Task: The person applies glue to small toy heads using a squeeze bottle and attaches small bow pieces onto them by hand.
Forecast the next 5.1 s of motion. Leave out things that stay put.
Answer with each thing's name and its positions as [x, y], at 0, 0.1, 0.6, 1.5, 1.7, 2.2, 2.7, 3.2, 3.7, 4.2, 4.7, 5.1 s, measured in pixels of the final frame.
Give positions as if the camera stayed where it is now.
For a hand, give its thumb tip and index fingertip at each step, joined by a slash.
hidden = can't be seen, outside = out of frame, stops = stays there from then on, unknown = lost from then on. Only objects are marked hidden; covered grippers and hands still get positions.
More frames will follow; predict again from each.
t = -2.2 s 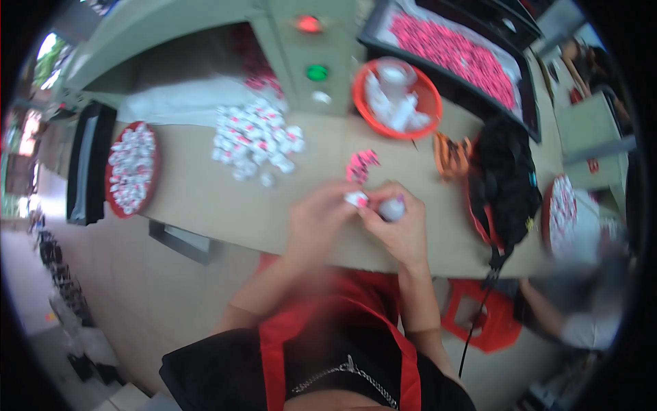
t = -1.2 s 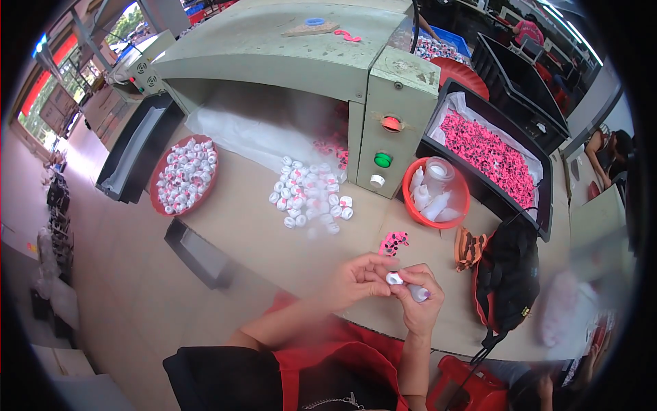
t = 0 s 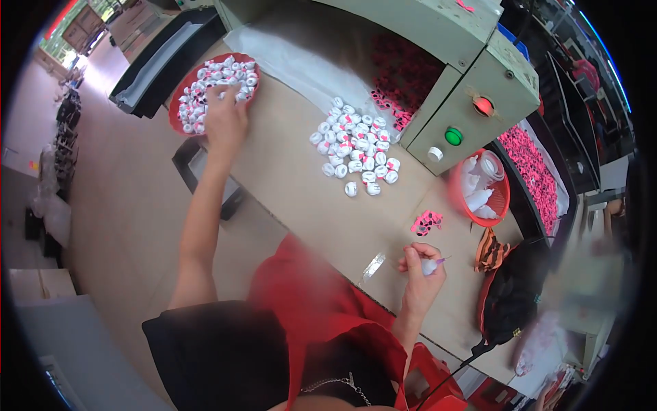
glue squeeze bottle with purple nozzle: [429, 267] [423, 270] [425, 272] [453, 296] [453, 297] [452, 309] [440, 312] [442, 310] [443, 310] [443, 311] [440, 261] [427, 243]
white toy cat head: hidden hidden [359, 161] [422, 234] [415, 228] [421, 237] [424, 246] [423, 244] [422, 242] [421, 240] [405, 222] [396, 220]
left hand: [244, 101]/[242, 87] [301, 114]/[301, 99] [352, 162]/[360, 146] [417, 239]/[432, 222] [408, 231]/[421, 216] [416, 248]/[427, 223] [418, 256]/[427, 235] [416, 254]/[428, 233] [414, 254]/[425, 230] [413, 250]/[423, 229] [399, 233]/[405, 210] [391, 230]/[396, 207]
right hand: [412, 249]/[416, 246] [406, 255]/[411, 251] [413, 266]/[433, 254] [448, 297]/[462, 283] [448, 298]/[462, 284] [444, 304]/[464, 292] [431, 300]/[448, 295] [431, 298]/[449, 292] [432, 297]/[450, 292] [434, 297]/[451, 292] [430, 254]/[434, 247] [425, 242]/[431, 236]

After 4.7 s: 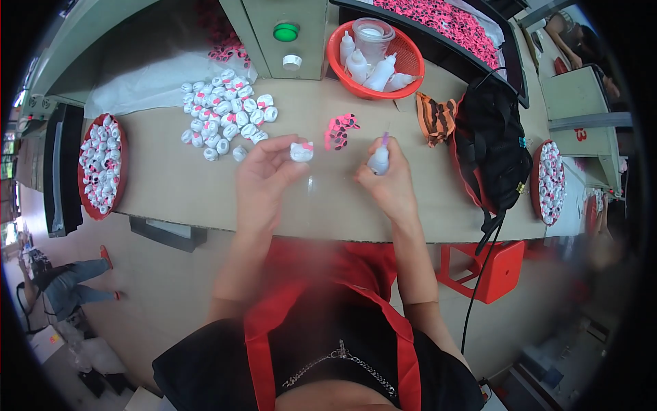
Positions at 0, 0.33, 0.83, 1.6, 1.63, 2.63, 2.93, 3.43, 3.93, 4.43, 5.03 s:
glue squeeze bottle with purple nozzle: [379, 160] [355, 151] [373, 178] [369, 177] [368, 177] [378, 179] [368, 175] [362, 164] [374, 177] [400, 213] [390, 226]
white toy cat head: [302, 151] [294, 155] [327, 165] [327, 167] [327, 167] [333, 176] [326, 174] hidden hidden hidden hidden
white toy cat head: hidden hidden hidden hidden hidden hidden hidden [193, 136] [196, 137] [320, 164] [320, 170]
left hand: [302, 166]/[294, 139] [295, 168]/[286, 142] [321, 177]/[320, 155] [324, 176]/[326, 157] [324, 176]/[326, 157] [328, 187]/[325, 164] [320, 185]/[322, 167] [99, 154]/[93, 149] [191, 141]/[191, 128] [305, 174]/[309, 148] [318, 185]/[312, 164]
right hand: [362, 160]/[363, 150] [352, 151]/[355, 141] [348, 177]/[351, 173] [340, 178]/[344, 167] [340, 177]/[343, 166] [340, 184]/[344, 167] [333, 178]/[339, 170] [331, 158]/[336, 153] [357, 184]/[363, 159] [385, 215]/[398, 188] [376, 219]/[385, 203]

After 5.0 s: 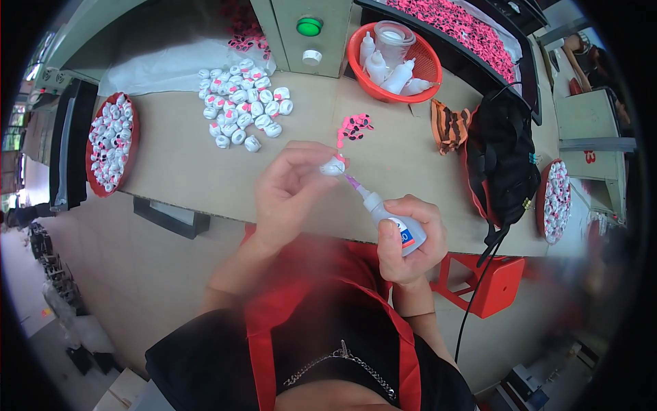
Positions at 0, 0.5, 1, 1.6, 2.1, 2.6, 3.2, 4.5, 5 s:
glue squeeze bottle with purple nozzle: [397, 227] [397, 226] [401, 227] [373, 155] [367, 187] [380, 188] [377, 189] [366, 169] [387, 189]
white toy cat head: [332, 165] [329, 162] [328, 163] [298, 150] [315, 158] [333, 168] [332, 165] hidden hidden
small pink and black bow piece: hidden hidden hidden hidden [320, 175] [339, 172] [338, 169] hidden hidden
left hand: [329, 180]/[325, 158] [325, 176]/[325, 150] [324, 178]/[325, 149] [297, 166]/[290, 137] [308, 170]/[308, 148] [325, 182]/[330, 159] [328, 174]/[332, 150] [111, 152]/[106, 146] [215, 115]/[200, 98]
right hand: [384, 219]/[395, 203] [380, 217]/[390, 205] [388, 218]/[396, 207] [359, 156]/[364, 146] [339, 177]/[336, 168] [344, 180]/[354, 169] [349, 179]/[353, 164] [331, 161]/[335, 153] [353, 180]/[359, 169]

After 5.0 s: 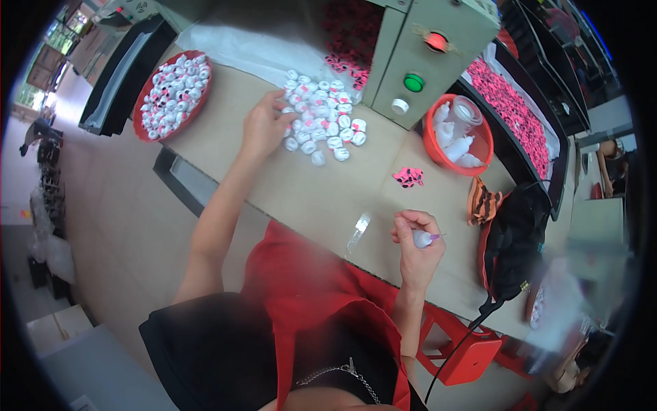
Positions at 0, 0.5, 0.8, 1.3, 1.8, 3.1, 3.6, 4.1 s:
glue squeeze bottle with purple nozzle: [422, 238] [447, 240] [440, 277] [436, 273] [437, 273] [416, 192] [428, 223] [427, 229]
white toy cat head: hidden [394, 195] [402, 205] [403, 205] [399, 201] [367, 184] [383, 195] [398, 211]
left hand: [290, 116]/[282, 95] [382, 189]/[399, 180] [396, 213]/[406, 191] [392, 217]/[402, 194] [390, 211]/[399, 186] [360, 193]/[365, 167] [377, 206]/[384, 183] [388, 219]/[400, 205]
right hand: [397, 222]/[405, 215] [428, 245]/[454, 227] [428, 270]/[447, 254] [425, 262]/[439, 253] [424, 262]/[438, 254] [408, 192]/[416, 186] [404, 215]/[411, 205] [401, 221]/[416, 214]

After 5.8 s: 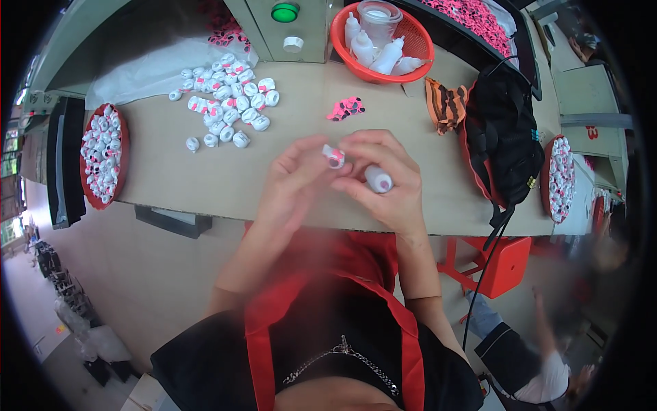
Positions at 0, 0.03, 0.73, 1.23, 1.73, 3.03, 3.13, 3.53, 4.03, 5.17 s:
glue squeeze bottle with purple nozzle: [378, 179] [375, 181] [376, 164] [364, 152] [376, 171] [395, 215] [397, 214] [400, 213] [400, 212] [395, 172]
white toy cat head: [176, 95] [176, 95] [176, 95] [176, 95] [167, 98] [330, 149] [328, 147] [329, 148] [327, 146] [324, 152]
left hand: [319, 161]/[327, 138] [322, 162]/[328, 137] [323, 175]/[324, 159] [85, 158]/[79, 153] [172, 102]/[168, 92] [329, 164]/[324, 133] [326, 165]/[321, 134] [326, 165]/[326, 133] [324, 165]/[321, 128] [324, 167]/[319, 140]
right hand: [344, 170]/[346, 151] [342, 172]/[344, 152] [338, 166]/[342, 156] [331, 148]/[332, 138] [355, 170]/[362, 145] [380, 201]/[390, 190] [381, 201]/[390, 190] [384, 198]/[394, 189] [386, 196]/[392, 185] [358, 167]/[352, 151]

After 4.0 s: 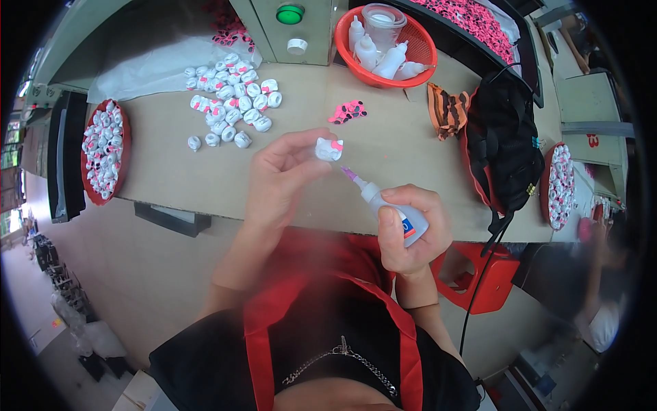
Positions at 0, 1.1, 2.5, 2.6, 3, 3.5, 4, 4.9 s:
glue squeeze bottle with purple nozzle: [399, 217] [395, 176] [379, 178] [379, 178] [376, 176] [382, 178] [361, 167] [352, 173]
white toy cat head: [328, 149] [326, 155] [327, 163] [328, 163] [329, 161] [331, 172] [310, 165] hidden
small pink and black bow piece: hidden [348, 164] [334, 166] [335, 166] [334, 164] hidden hidden hidden
left hand: [325, 168]/[323, 131] [325, 170]/[320, 143] [321, 174]/[322, 148] [322, 174]/[324, 149] [322, 170]/[326, 147] [317, 182]/[318, 153] [302, 176]/[303, 157] [198, 107]/[196, 89]
right hand: [386, 201]/[393, 189] [359, 171]/[353, 155] [339, 171]/[345, 162] [339, 173]/[345, 163] [344, 172]/[344, 157] [336, 185]/[344, 165] [318, 171]/[322, 163] [331, 175]/[337, 150]

